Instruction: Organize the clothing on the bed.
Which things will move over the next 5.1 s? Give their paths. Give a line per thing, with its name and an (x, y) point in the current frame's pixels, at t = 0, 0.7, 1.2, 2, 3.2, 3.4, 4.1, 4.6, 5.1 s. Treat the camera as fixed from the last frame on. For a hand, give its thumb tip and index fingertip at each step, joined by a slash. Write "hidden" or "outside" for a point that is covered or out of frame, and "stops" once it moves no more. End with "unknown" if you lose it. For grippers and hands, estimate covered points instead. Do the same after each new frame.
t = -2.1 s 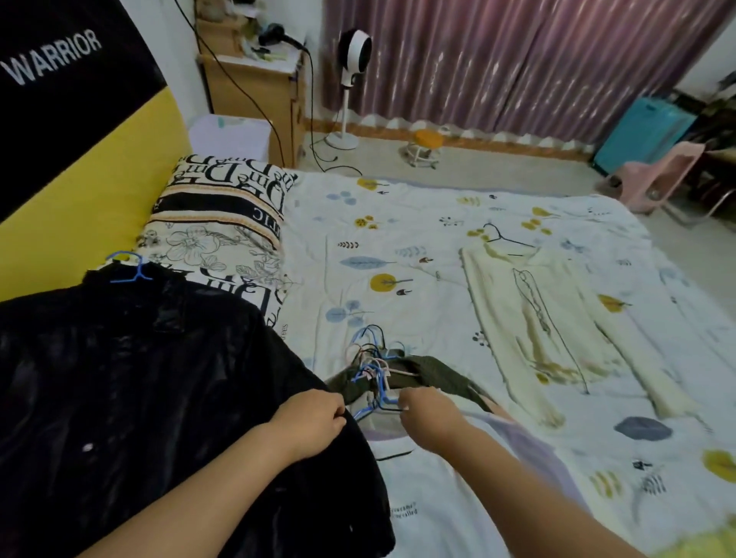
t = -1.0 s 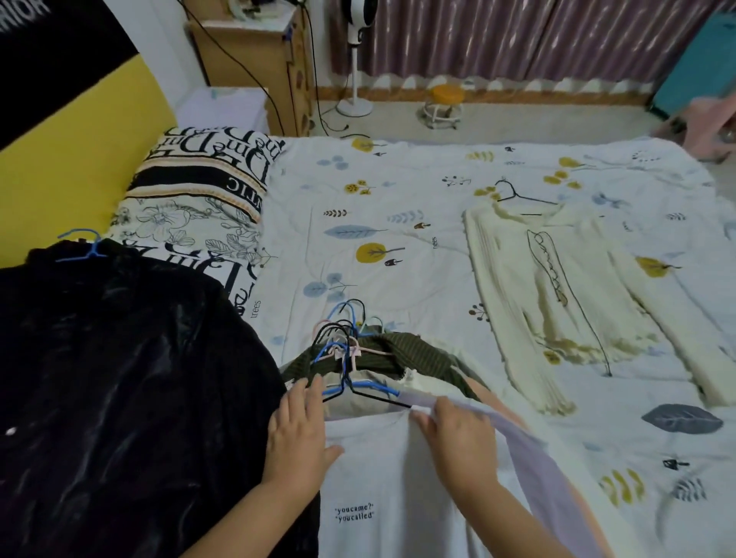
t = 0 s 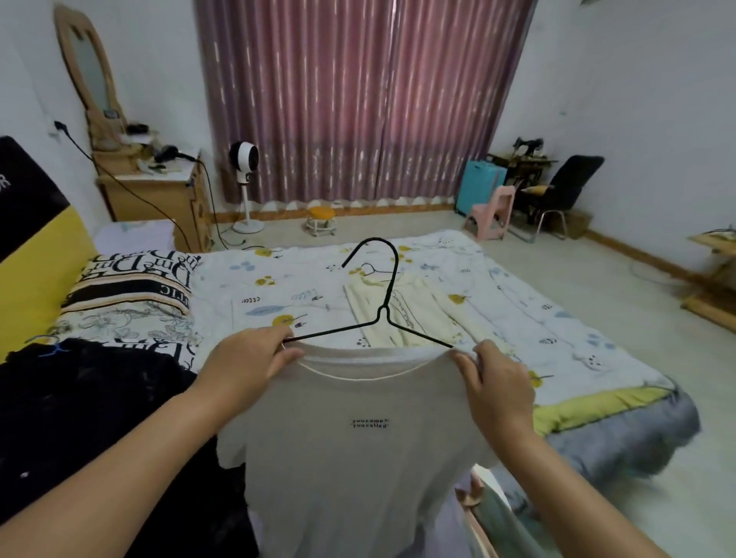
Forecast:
white T-shirt with small text on black hanger: (362, 460) (536, 481) (624, 469) (631, 347) (537, 312) (518, 315) (455, 331) (439, 307) (439, 307)
left hand: (305, 340)/(293, 333) (523, 342)/(494, 360) (635, 330)/(611, 345) (623, 244)/(620, 249) (540, 228)/(540, 233) (517, 233)/(516, 235) (450, 250)/(446, 253) (462, 291)/(453, 290) (497, 265)/(493, 270)
right hand: (452, 348)/(476, 372) outside/(709, 359) outside outside (605, 229)/(608, 229) (575, 233)/(577, 234) (494, 245)/(493, 247) (492, 287)/(485, 284) (523, 263)/(519, 268)

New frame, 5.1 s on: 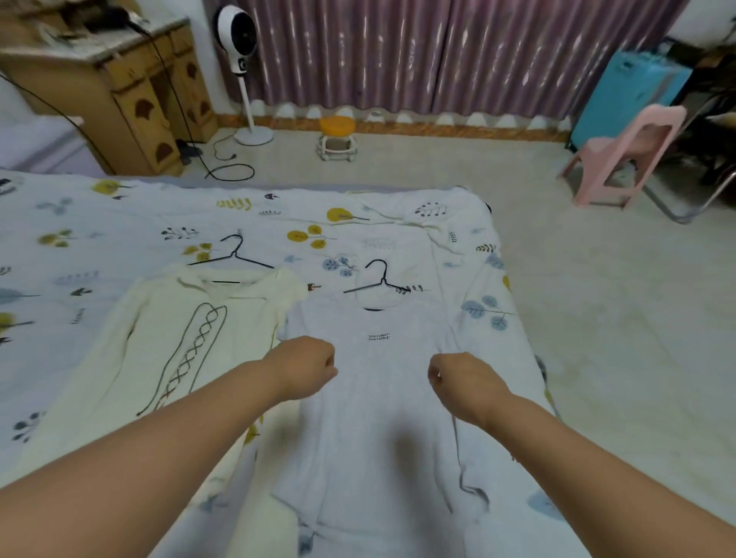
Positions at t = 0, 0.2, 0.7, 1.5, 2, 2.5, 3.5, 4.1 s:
left hand: (335, 362)/(324, 370) (306, 383)/(292, 399) outside unknown
right hand: (438, 370)/(433, 372) (447, 384)/(438, 380) outside unknown

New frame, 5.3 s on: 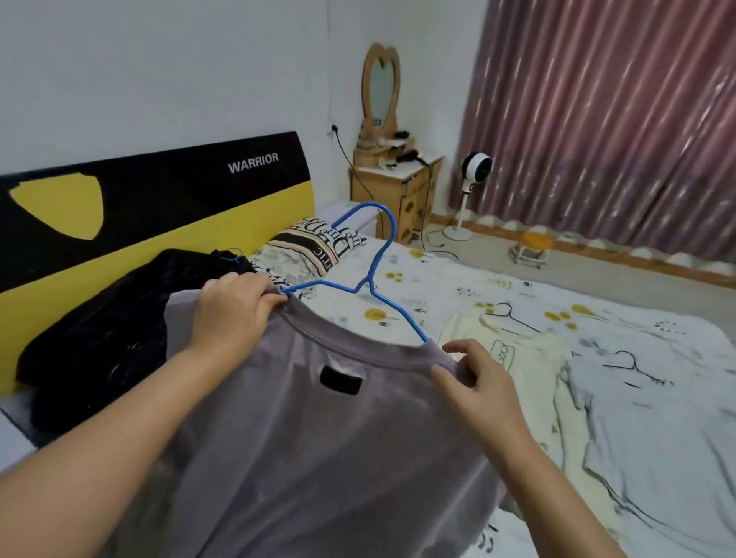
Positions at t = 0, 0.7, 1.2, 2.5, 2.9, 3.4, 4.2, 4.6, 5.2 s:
lavender shirt on blue hanger: (328, 460) outside hidden outside outside outside outside stops
left hand: (282, 291)/(270, 303) (391, 389)/(354, 377) outside outside outside (728, 542)/(712, 541) outside outside outside
right hand: (434, 368)/(438, 353) outside unknown

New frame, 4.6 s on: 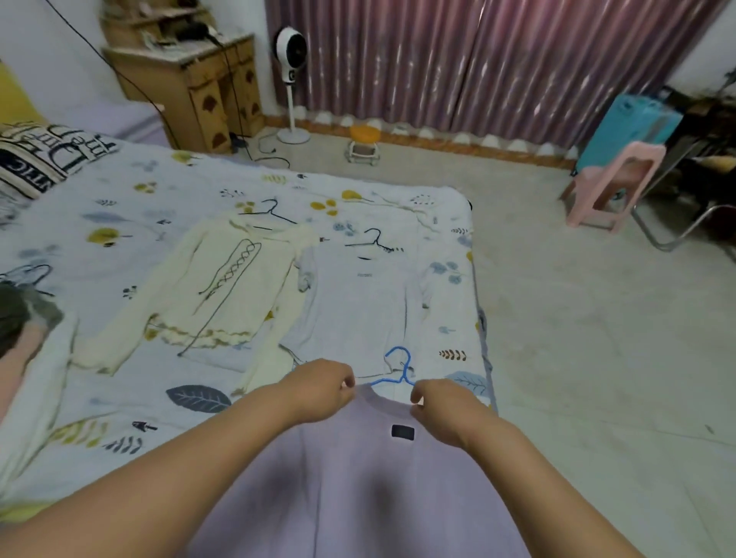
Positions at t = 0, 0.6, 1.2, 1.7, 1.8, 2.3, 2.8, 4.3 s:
left hand: (355, 384)/(353, 380) (26, 458)/(58, 423) outside outside outside outside outside outside
right hand: (415, 401)/(415, 399) (122, 430)/(154, 399) outside outside outside outside outside outside

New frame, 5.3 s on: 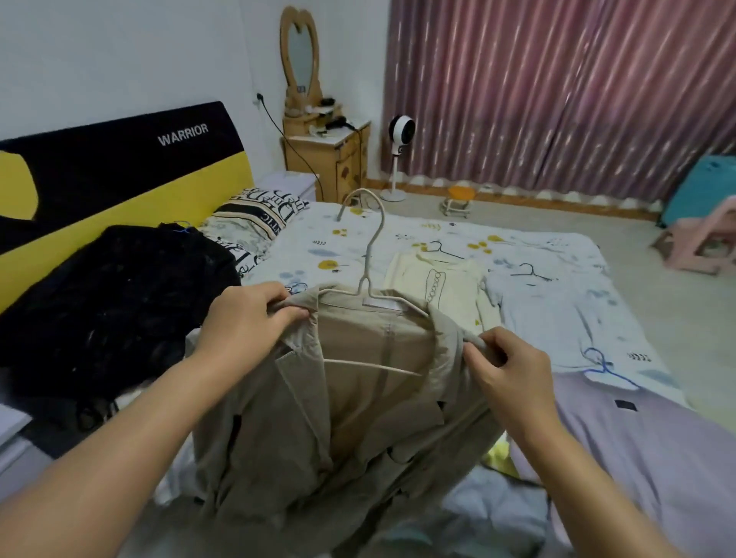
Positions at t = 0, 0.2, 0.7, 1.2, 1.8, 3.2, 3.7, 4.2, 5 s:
gray-beige blazer on hanger: (345, 426) (376, 476) outside (462, 501) (438, 419) (479, 416) stops
left hand: (306, 303)/(286, 314) (334, 357)/(321, 360) (456, 428)/(440, 441) (443, 379)/(430, 388) (424, 298)/(417, 302) (417, 334)/(417, 337) (379, 331)/(377, 332) (288, 341)/(288, 345) (278, 325)/(278, 312)
right hand: (463, 342)/(475, 360) (518, 413)/(532, 436) (665, 497)/(692, 531) (575, 417)/(587, 433) (501, 312)/(504, 320) (456, 348)/(457, 353) (435, 332)/(428, 329) (359, 325)/(356, 323) (304, 322)/(306, 316)

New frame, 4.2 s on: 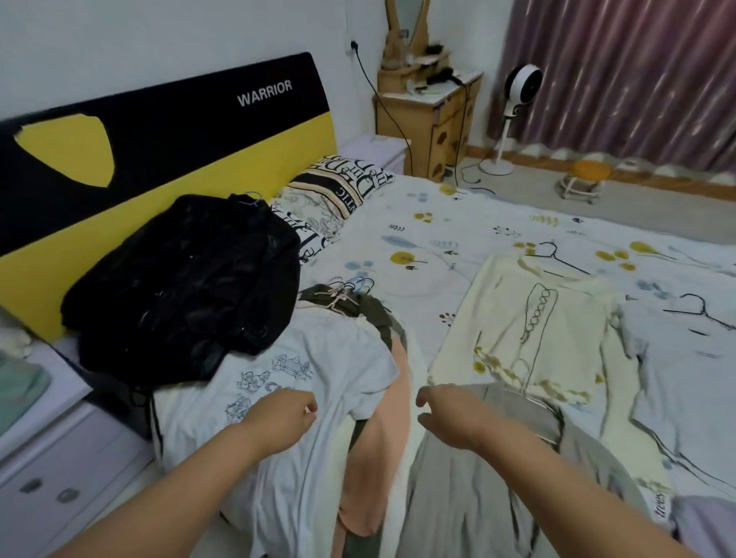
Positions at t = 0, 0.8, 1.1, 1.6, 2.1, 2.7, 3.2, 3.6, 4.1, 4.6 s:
white graphic T-shirt on pink hanger: (287, 391) (287, 391) (287, 391) (334, 441) (317, 419) (331, 450) (307, 516) outside outside hidden
left hand: (314, 406)/(316, 405) (326, 341)/(329, 322) (333, 349)/(334, 328) (319, 330)/(318, 315) (261, 297)/(268, 269) (189, 311)/(184, 324) outside unknown
right hand: (418, 407)/(416, 394) (356, 344)/(360, 334) (350, 332)/(361, 321) (344, 319)/(349, 331) (353, 330)/(360, 342) (418, 422)/(444, 454) unknown

